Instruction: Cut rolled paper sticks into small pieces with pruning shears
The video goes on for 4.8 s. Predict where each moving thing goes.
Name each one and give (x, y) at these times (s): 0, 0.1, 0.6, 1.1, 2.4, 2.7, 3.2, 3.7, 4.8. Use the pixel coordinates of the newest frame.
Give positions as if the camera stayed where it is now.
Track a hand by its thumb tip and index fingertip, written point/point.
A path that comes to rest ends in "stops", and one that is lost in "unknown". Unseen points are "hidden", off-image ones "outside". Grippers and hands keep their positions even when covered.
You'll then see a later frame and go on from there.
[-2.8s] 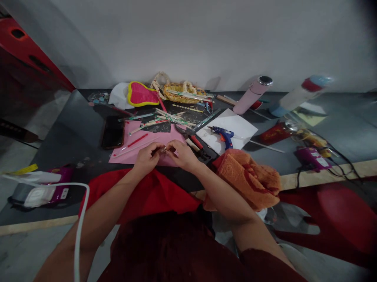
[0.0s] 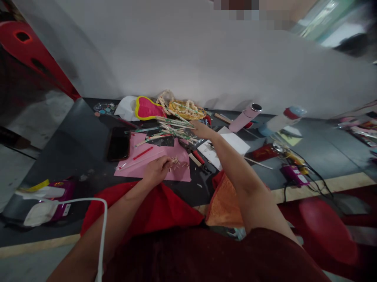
bundle of green and white sticks: (177, 124) (171, 128) stops
long green and white stick: hidden hidden (189, 107) (186, 96) hidden hidden hidden hidden hidden
short pale stick piece: (169, 160) (169, 160) (173, 160) (173, 160) (174, 163) (175, 164) (176, 164) (175, 164) (170, 160)
right hand: (191, 129)/(187, 126) (187, 135)/(184, 126) (198, 111)/(196, 109) (197, 106)/(195, 105) (178, 166)/(176, 165) (178, 167)/(176, 166) (179, 166)/(177, 168) (178, 167)/(177, 167) (211, 146)/(208, 144)

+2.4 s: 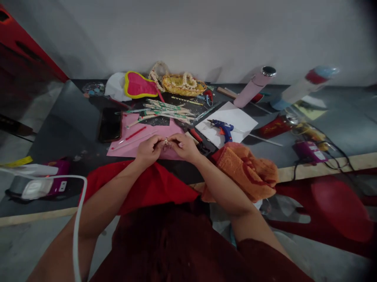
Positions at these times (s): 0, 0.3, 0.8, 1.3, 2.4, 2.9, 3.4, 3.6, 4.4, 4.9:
pruning shears: (191, 133) (191, 133) (191, 133) (191, 133) (191, 133) (191, 132) (194, 122) (202, 118) (192, 123) (180, 128)
short pale stick piece: (166, 141) (166, 141) (167, 141) (167, 141) (161, 138) (160, 137) (160, 136) (160, 137) (156, 134) (160, 139)
left hand: (164, 142)/(165, 141) (165, 144)/(166, 143) (166, 145)/(167, 145) (165, 145)/(167, 141) (161, 141)/(160, 140) (160, 139)/(159, 138) (159, 139)/(158, 138) (159, 139)/(158, 139) (156, 136)/(155, 136) (159, 140)/(160, 139)
right hand: (169, 143)/(167, 143) (169, 144)/(168, 144) (170, 142)/(168, 146) (169, 144)/(169, 145) (208, 121)/(204, 119) (188, 135)/(189, 135) (191, 126)/(193, 129) (192, 124)/(196, 123) (183, 136)/(183, 133) (179, 139)/(176, 133)

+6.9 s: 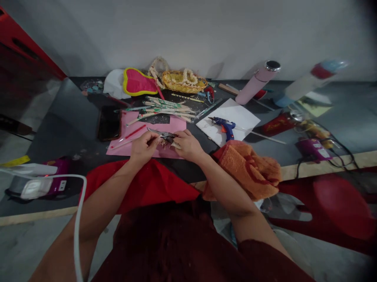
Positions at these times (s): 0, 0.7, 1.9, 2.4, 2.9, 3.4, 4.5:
pruning shears: (170, 139) (176, 129) (175, 130) (175, 130) (175, 130) (175, 131) (179, 129)
left hand: (160, 139)/(159, 138) (167, 143)/(169, 143) (167, 144)/(169, 145) (167, 144)/(167, 142) (165, 145)/(166, 142) (164, 145)/(166, 142) (158, 138)/(158, 136)
right hand: (174, 146)/(172, 144) (171, 141)/(170, 140) (169, 143)/(169, 142) (170, 142)/(169, 142) (169, 143)/(169, 142) (169, 143)/(169, 142) (173, 141)/(170, 135)

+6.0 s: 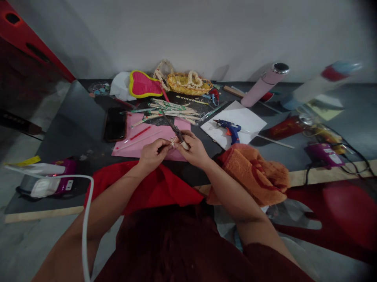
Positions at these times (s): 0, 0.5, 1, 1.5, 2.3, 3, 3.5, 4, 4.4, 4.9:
pruning shears: (180, 136) (179, 136) (179, 136) (180, 136) (180, 136) (178, 136) (179, 136) (179, 137) (179, 137) (188, 127)
short pale stick piece: (172, 143) (172, 144) (172, 143) (172, 143) (172, 143) (172, 143) (172, 143) (172, 144) (172, 144) (157, 132)
left hand: (170, 147)/(171, 145) (171, 148)/(172, 146) (172, 147)/(172, 147) (172, 146)/(174, 146) (172, 146)/(173, 148) (172, 147)/(173, 148) (172, 147)/(173, 149) (171, 148)/(173, 149) (171, 147)/(173, 149) (159, 134)/(161, 137)
right hand: (176, 145)/(174, 143) (176, 145)/(174, 142) (174, 146)/(174, 144) (175, 145)/(175, 143) (175, 145)/(175, 143) (174, 146)/(175, 144) (175, 146)/(175, 144) (174, 146)/(175, 145) (174, 147)/(175, 144) (187, 139)/(181, 132)

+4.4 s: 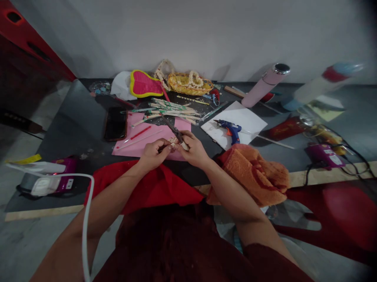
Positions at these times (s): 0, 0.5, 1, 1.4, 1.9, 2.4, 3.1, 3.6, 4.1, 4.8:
pruning shears: (179, 136) (188, 127) (177, 134) (176, 136) (176, 137) stops
short pale stick piece: (172, 143) (158, 131) (154, 128) (156, 131) (157, 133) (158, 136) stops
left hand: (172, 147)/(173, 149) (159, 133)/(161, 137) (154, 130)/(156, 129) (160, 134)/(162, 137) (160, 136)/(164, 139) (162, 137)/(165, 142) stops
right hand: (175, 146)/(175, 144) (187, 139)/(182, 132) (184, 148)/(178, 141) (183, 148)/(177, 141) (182, 148)/(178, 140) (181, 145)/(177, 132) (181, 145)/(177, 128) (181, 146)/(178, 130) (182, 146)/(177, 134) (182, 146)/(178, 129)

